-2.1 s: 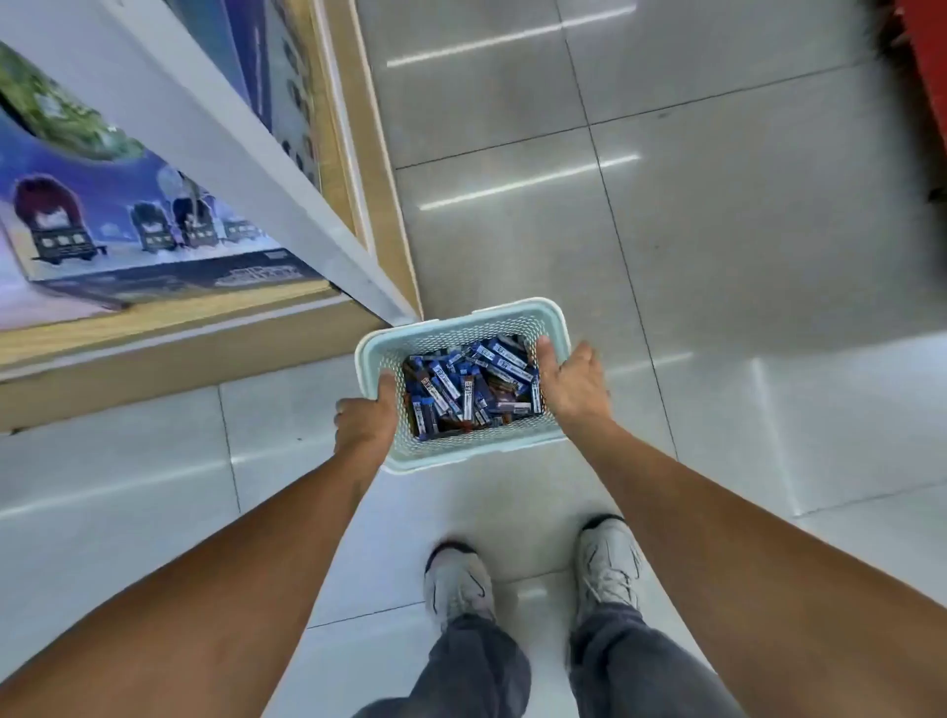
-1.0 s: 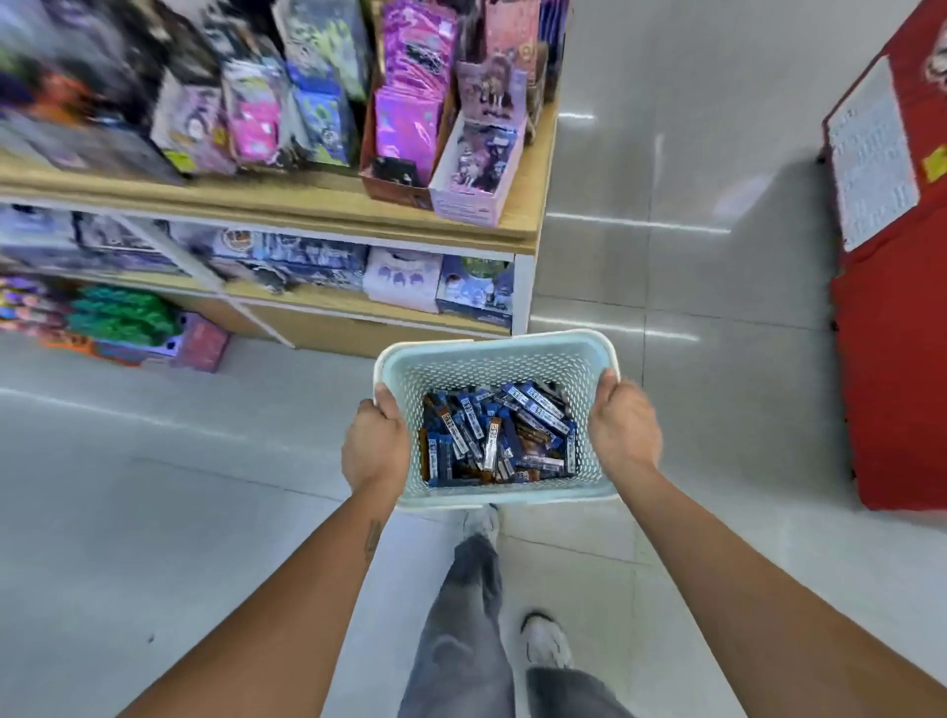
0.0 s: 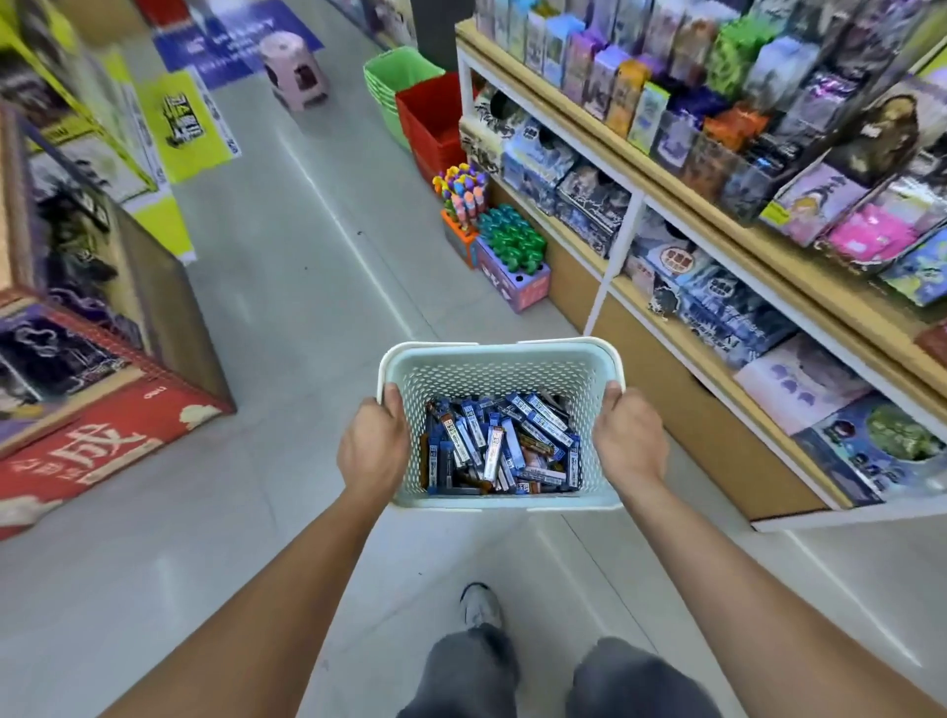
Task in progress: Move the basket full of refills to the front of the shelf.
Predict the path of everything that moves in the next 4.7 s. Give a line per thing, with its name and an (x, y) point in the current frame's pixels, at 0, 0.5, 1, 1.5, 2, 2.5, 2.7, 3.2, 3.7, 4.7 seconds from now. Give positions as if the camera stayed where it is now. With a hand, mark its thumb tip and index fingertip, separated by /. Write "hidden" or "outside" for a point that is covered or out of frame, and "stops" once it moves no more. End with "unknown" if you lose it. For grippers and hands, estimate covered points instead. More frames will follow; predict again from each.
pale green plastic basket of refills: (502, 425) (416, 256) (343, 119) (270, 36) outside outside outside outside outside outside
left hand: (382, 376)/(386, 418) (320, 223)/(321, 256) (257, 93)/(252, 102) (198, 11)/(199, 31) outside outside outside outside outside outside
right hand: (612, 373)/(608, 404) (494, 201)/(501, 236) (394, 61)/(407, 81) outside/(325, 6) outside outside outside outside outside outside

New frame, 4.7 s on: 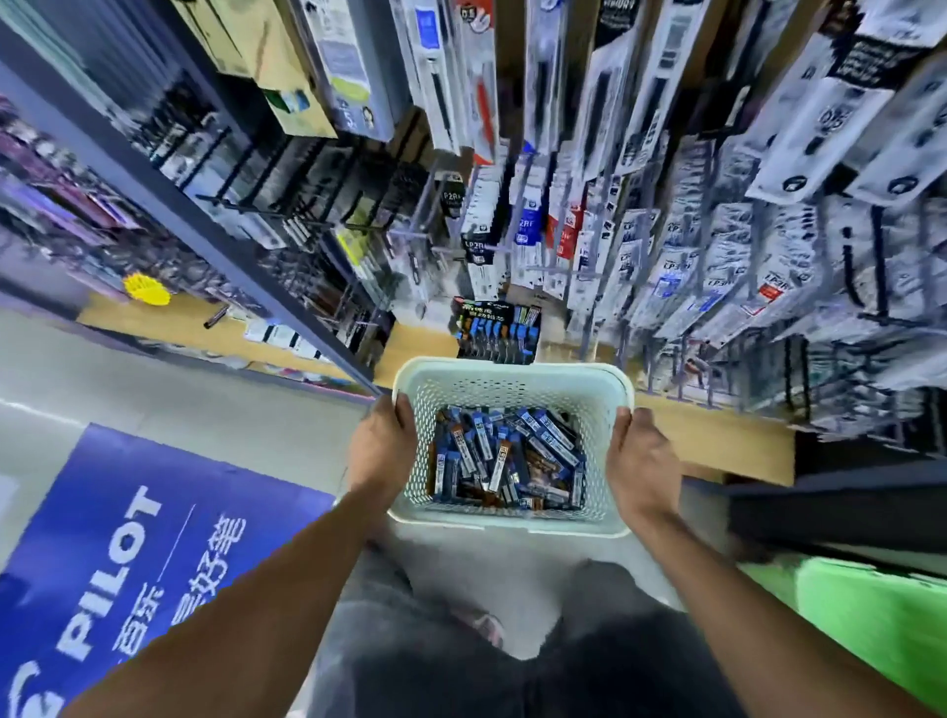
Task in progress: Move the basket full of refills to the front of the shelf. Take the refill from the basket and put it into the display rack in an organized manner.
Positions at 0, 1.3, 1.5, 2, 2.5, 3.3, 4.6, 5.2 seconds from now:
pale green plastic basket of refills: (511, 447) (483, 501) stops
left hand: (400, 394)/(399, 415) (433, 467)/(432, 471) (437, 473)/(431, 463) (455, 479)/(457, 461) (468, 489)/(471, 482) (470, 496)/(464, 476) (485, 488)/(483, 476) (484, 493)/(483, 475)
right hand: (631, 410)/(637, 430) (537, 497)/(539, 506) (537, 500)/(542, 506) (507, 500)/(514, 484) (499, 500)/(503, 487) (486, 496)/(510, 485) (483, 500)/(485, 483) (476, 500)/(482, 485)

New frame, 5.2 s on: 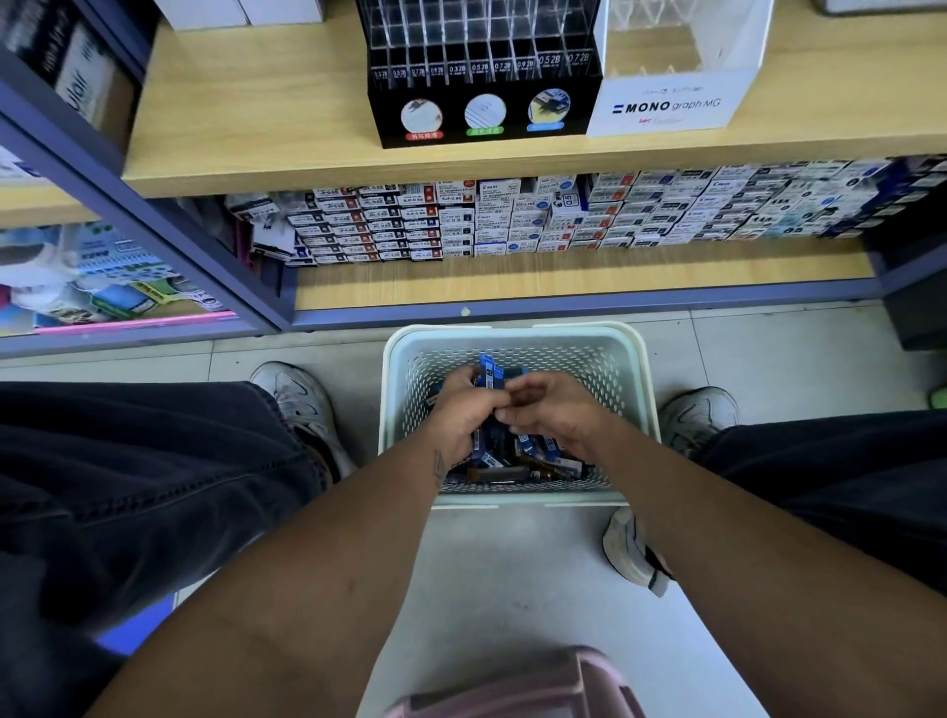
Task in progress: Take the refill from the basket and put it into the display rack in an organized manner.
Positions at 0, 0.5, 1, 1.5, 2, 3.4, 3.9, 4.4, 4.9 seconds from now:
bunch of lead refill tubes: (488, 397) (485, 391) (477, 399) (471, 402) (479, 388) outside outside outside outside
orange-capped lead refill tube: hidden hidden hidden (511, 407) (523, 384) outside outside outside (512, 5)
left hand: (515, 406)/(495, 377) (513, 399)/(505, 376) (503, 405)/(502, 390) (496, 405)/(487, 381) (516, 394)/(507, 370) outside outside outside outside
right hand: (503, 425)/(503, 394) (513, 411)/(501, 390) (530, 399)/(520, 358) (514, 407)/(508, 384) (531, 391)/(518, 351) outside outside outside outside

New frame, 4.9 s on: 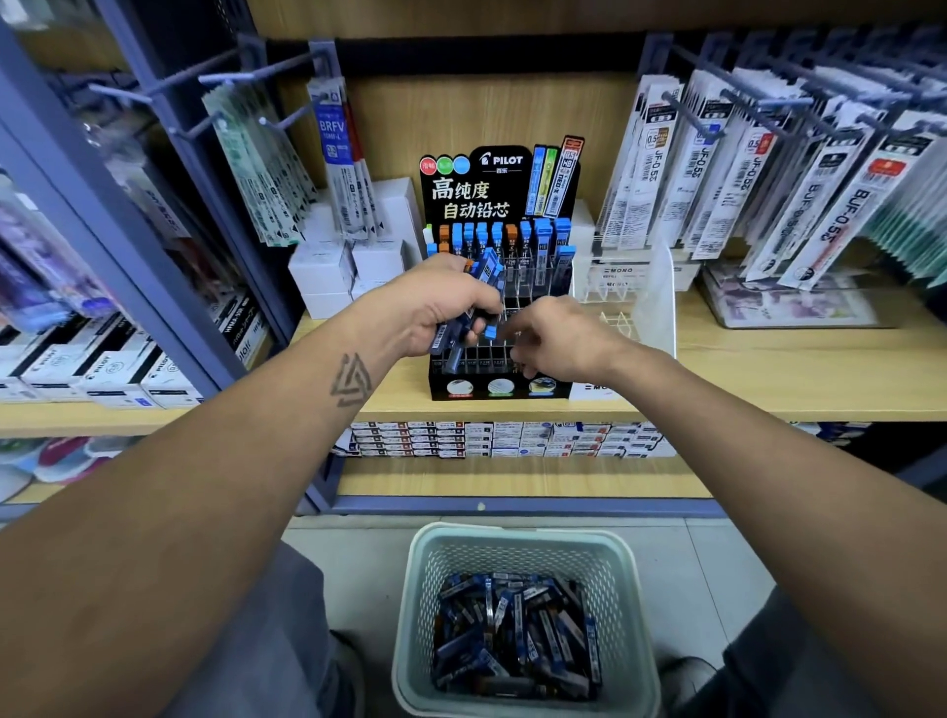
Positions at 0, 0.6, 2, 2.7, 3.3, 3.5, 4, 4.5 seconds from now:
bunch of lead refill tubes: (466, 306) (499, 313) (433, 306) (438, 290) (425, 292) (421, 292) (403, 305) (412, 308)
blue-capped lead refill tube: hidden (545, 303) (500, 348) hidden hidden hidden (502, 361) (502, 361)
blue-capped lead refill tube: hidden hidden hidden (459, 322) (471, 281) (460, 299) (482, 332) (483, 351)
left hand: (495, 315)/(491, 296) (533, 329)/(536, 312) (463, 311)/(463, 301) (465, 271)/(461, 259) (473, 289)/(476, 286) (472, 296)/(458, 277) (451, 306)/(439, 300) (451, 296)/(440, 302)
right hand: (521, 344)/(503, 339) (550, 305)/(555, 286) (494, 344)/(490, 338) (448, 344)/(462, 327) (477, 324)/(460, 330) (476, 298)/(462, 315) (487, 313)/(482, 306) (479, 350)/(473, 348)

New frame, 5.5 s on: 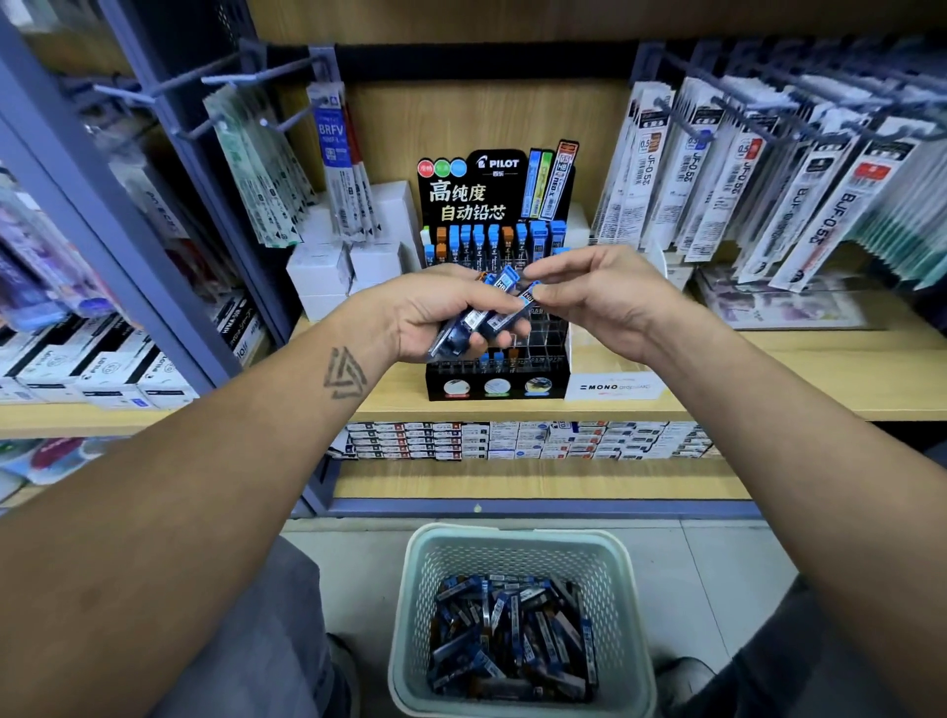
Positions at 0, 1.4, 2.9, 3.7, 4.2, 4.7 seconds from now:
bunch of lead refill tubes: (471, 317) (482, 304) (475, 304) (492, 328) hidden hidden
wide blue lead refill tube: (511, 308) (542, 354) (545, 363) stops
wide blue lead refill tube: hidden hidden (549, 319) (546, 340) (545, 353) (545, 353)
left hand: (520, 315)/(523, 316) (517, 279)/(520, 297) (517, 266)/(508, 280) (549, 249)/(531, 310) (477, 248)/(494, 279) (469, 237)/(496, 273)
right hand: (537, 304)/(528, 277) (551, 341)/(535, 340) (547, 312)/(541, 303) (519, 303)/(513, 281) (472, 327)/(484, 306) (488, 310)/(489, 279)

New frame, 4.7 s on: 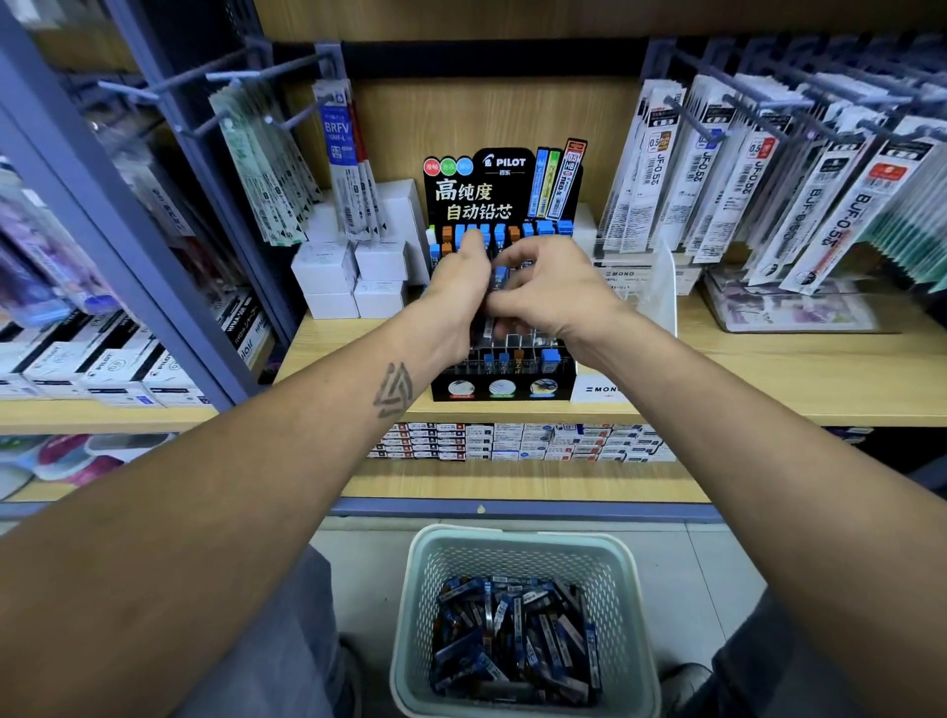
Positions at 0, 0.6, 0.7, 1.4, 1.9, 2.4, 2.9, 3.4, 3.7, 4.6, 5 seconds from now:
bunch of lead refill tubes: hidden (394, 320) (389, 320) (403, 321) (410, 323) (457, 325) (473, 317) (479, 305) (481, 316) (449, 310) (400, 299)
blue-capped lead refill tube: (496, 292) (465, 311) (458, 327) (470, 343) (465, 349) (472, 360) stops
wide blue lead refill tube: hidden hidden hidden hidden hidden (494, 306) (544, 288) (553, 336) (550, 343) (550, 344) hidden
blue-capped lead refill tube: hidden hidden hidden hidden hidden hidden hidden hidden hidden (514, 299) (456, 336)
left hand: (473, 237)/(500, 273) (433, 302)/(432, 307) (421, 307)/(427, 305) (440, 300)/(435, 307) (448, 293)/(444, 308) (504, 288)/(504, 311) (511, 303)/(510, 308) (501, 290)/(502, 294) (508, 296)/(516, 297) (479, 284)/(484, 297) (427, 283)/(429, 292)
right hand: (492, 311)/(493, 279) (485, 291)/(484, 282) (470, 302)/(469, 296) (470, 321)/(466, 318) (469, 341)/(459, 345) (524, 294)/(520, 273) (570, 267)/(575, 267) (537, 338)/(543, 335) (535, 335)/(536, 341) (537, 278)/(533, 267) (456, 317)/(451, 310)

